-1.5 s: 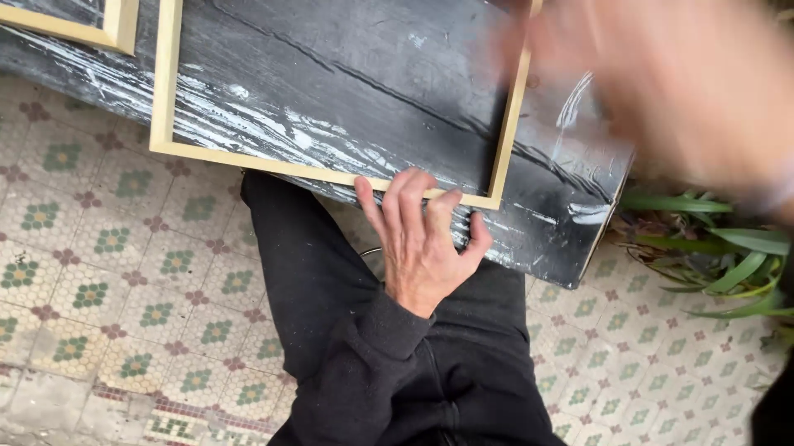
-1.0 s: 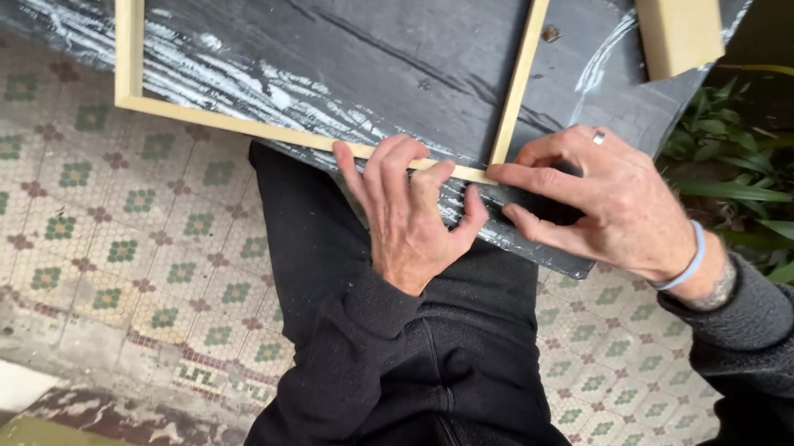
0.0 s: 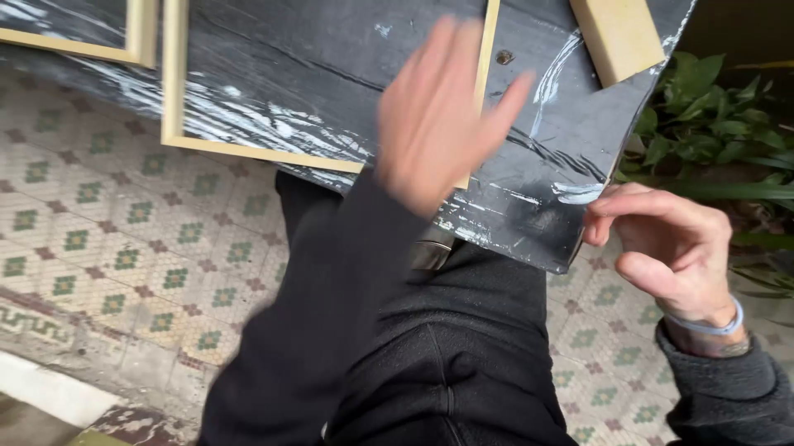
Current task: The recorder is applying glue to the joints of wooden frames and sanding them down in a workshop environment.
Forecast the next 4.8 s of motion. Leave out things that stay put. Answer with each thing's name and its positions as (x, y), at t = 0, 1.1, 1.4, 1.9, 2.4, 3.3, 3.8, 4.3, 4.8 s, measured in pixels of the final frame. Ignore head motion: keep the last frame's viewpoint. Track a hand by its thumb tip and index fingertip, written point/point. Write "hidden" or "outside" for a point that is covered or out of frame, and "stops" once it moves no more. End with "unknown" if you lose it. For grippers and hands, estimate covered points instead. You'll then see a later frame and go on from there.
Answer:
light wooden rectangular frame: (329, 62) (384, 93) (373, 111) (371, 119) (373, 129) (375, 129) (373, 111) (388, 89) (379, 124)
left hand: (523, 78)/(475, 50) (423, 250)/(444, 215) (449, 251)/(451, 218) (448, 244)/(454, 225) (451, 240)/(456, 223) (447, 239)/(454, 223) (453, 247)/(466, 221) (518, 154)/(503, 99) (463, 178)/(476, 149)
right hand: (608, 258)/(598, 213) (644, 293)/(614, 276) (542, 305)/(525, 261) (538, 268)/(502, 225) (507, 254)/(477, 221) (499, 276)/(499, 219) (559, 329)/(585, 255) (617, 346)/(597, 256) (681, 344)/(619, 282)

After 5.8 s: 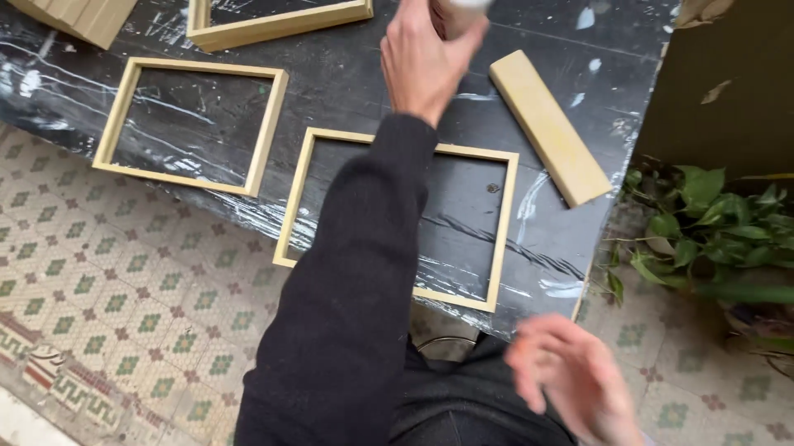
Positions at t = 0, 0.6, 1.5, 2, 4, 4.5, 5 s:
light wooden rectangular frame: (399, 217) (399, 217) (380, 230) (389, 232) (377, 204) (385, 200) (364, 196)
white glue bottle with brown nozzle: (462, 12) (591, 235) (531, 254) (533, 253) hidden hidden hidden
left hand: (481, 21)/outside (517, 357)/(511, 325) (493, 318)/(473, 280) (500, 327)/(475, 282) (494, 321)/(467, 284) (497, 334)/(475, 295) (479, 315)/(461, 285)
right hand: (601, 355)/(525, 335) (634, 264)/(632, 183) (540, 273)/(549, 223) (539, 254)/(548, 216) unknown

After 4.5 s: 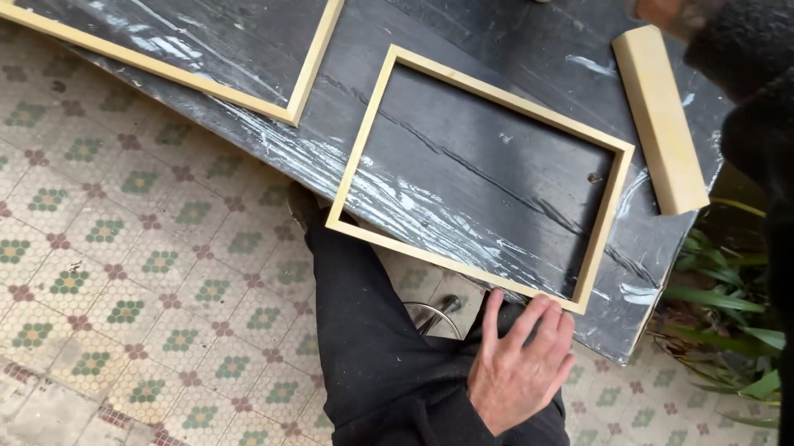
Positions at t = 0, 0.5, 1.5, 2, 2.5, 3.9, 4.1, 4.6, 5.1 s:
light wooden rectangular frame: (481, 177) (465, 165) (522, 181) (540, 171) stops
left hand: (573, 361)/(567, 318) (555, 337)/(551, 302) (546, 342)/(553, 309) (547, 362)/(556, 315) (516, 440)/(503, 288) outside/(281, 290) outside/(301, 282) (310, 436)/(297, 312) (450, 372)/(456, 344)

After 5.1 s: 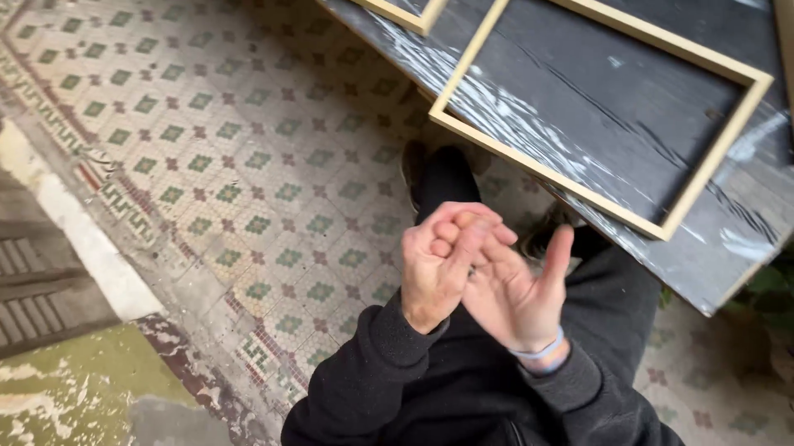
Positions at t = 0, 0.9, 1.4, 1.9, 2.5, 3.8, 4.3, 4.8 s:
light wooden rectangular frame: (598, 99) (598, 99) (598, 99) (598, 99) (602, 129) (670, 149) stops
light wooden rectangular frame: (403, 10) (403, 10) (403, 10) (403, 10) outside (673, 35) stops
tan sanding block: (789, 56) (789, 56) (789, 56) (789, 56) (789, 56) outside outside outside
left hand: (489, 226)/(499, 217) (405, 240)/(488, 197) (372, 229)/(432, 155) (429, 237)/(431, 192) outside (615, 243)/(657, 236) (652, 263)/(682, 255) (653, 260)/(672, 256)
right hand: (570, 232)/(464, 226) (483, 249)/(478, 263) (458, 249)/(454, 263) (461, 293)/(462, 199) (576, 233)/(570, 195) outside (720, 320)/(749, 273) (719, 331)/(742, 281)

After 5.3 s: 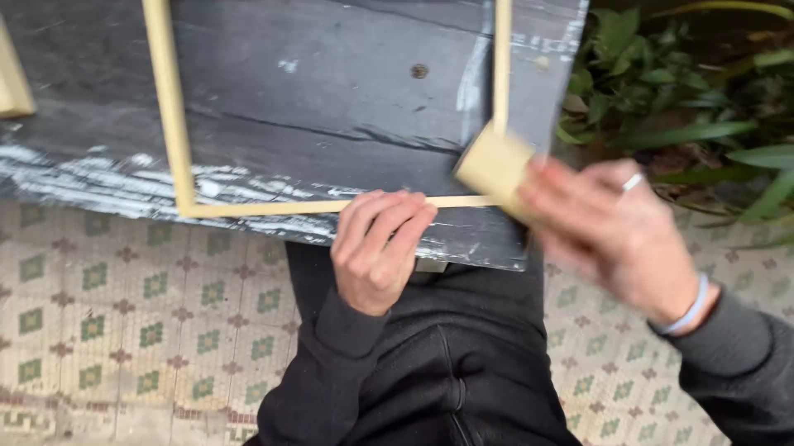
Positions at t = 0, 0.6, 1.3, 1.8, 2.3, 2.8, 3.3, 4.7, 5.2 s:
light wooden rectangular frame: (335, 93) (338, 105) (332, 100) (329, 105) (327, 99) (331, 82) (326, 78) (329, 86) (328, 86)
tan sanding block: (531, 196) (490, 174) (511, 160) (510, 161) (507, 164) (532, 161) (524, 170) (481, 157) (480, 159)
right hand: (517, 245)/(506, 194) (518, 227)/(512, 181) (520, 232)/(509, 185) (524, 233)/(511, 189) (519, 241)/(508, 189) (534, 259)/(521, 198) (528, 251)/(513, 199) (511, 232)/(508, 180) (517, 235)/(514, 186)

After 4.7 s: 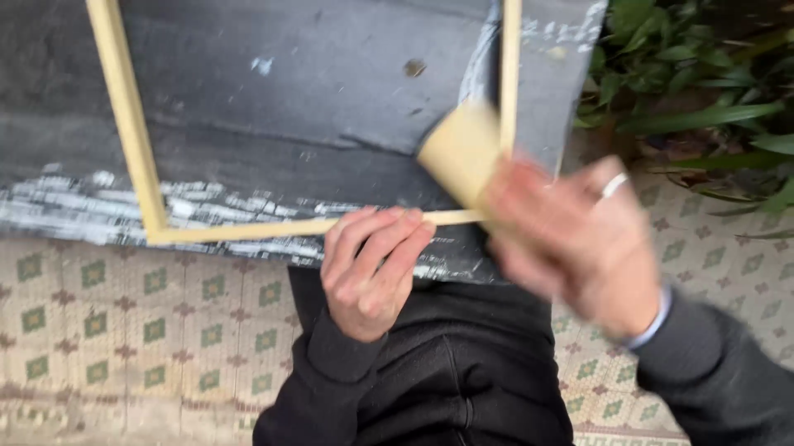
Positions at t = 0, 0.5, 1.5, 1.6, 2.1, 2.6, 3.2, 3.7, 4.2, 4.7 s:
light wooden rectangular frame: (316, 99) (317, 97) (322, 102) (309, 96) (313, 104) (304, 102) (325, 110) (378, 94) (360, 122) (363, 124)
tan sanding block: (496, 186) (496, 184) (540, 166) (503, 229) (501, 236) (692, 284) (693, 284) (560, 220) (461, 203) (464, 214)
left hand: (419, 233)/(426, 223) (417, 231)/(425, 222) (413, 236)/(425, 223) (413, 235)/(425, 221) (414, 235)/(418, 229) (459, 269)/(473, 238) (504, 91)/(476, 62) (406, 251)/(429, 213) (402, 244)/(407, 232) (407, 248)/(414, 235)
right hand: (522, 247)/(521, 194) (528, 251)/(528, 199) (542, 247)/(536, 198) (534, 262)/(520, 212) (543, 250)/(544, 197) (678, 305)/(681, 262) (752, 291)/(703, 232) (553, 284)/(563, 240) (493, 270)/(476, 232) (497, 278)/(482, 244)

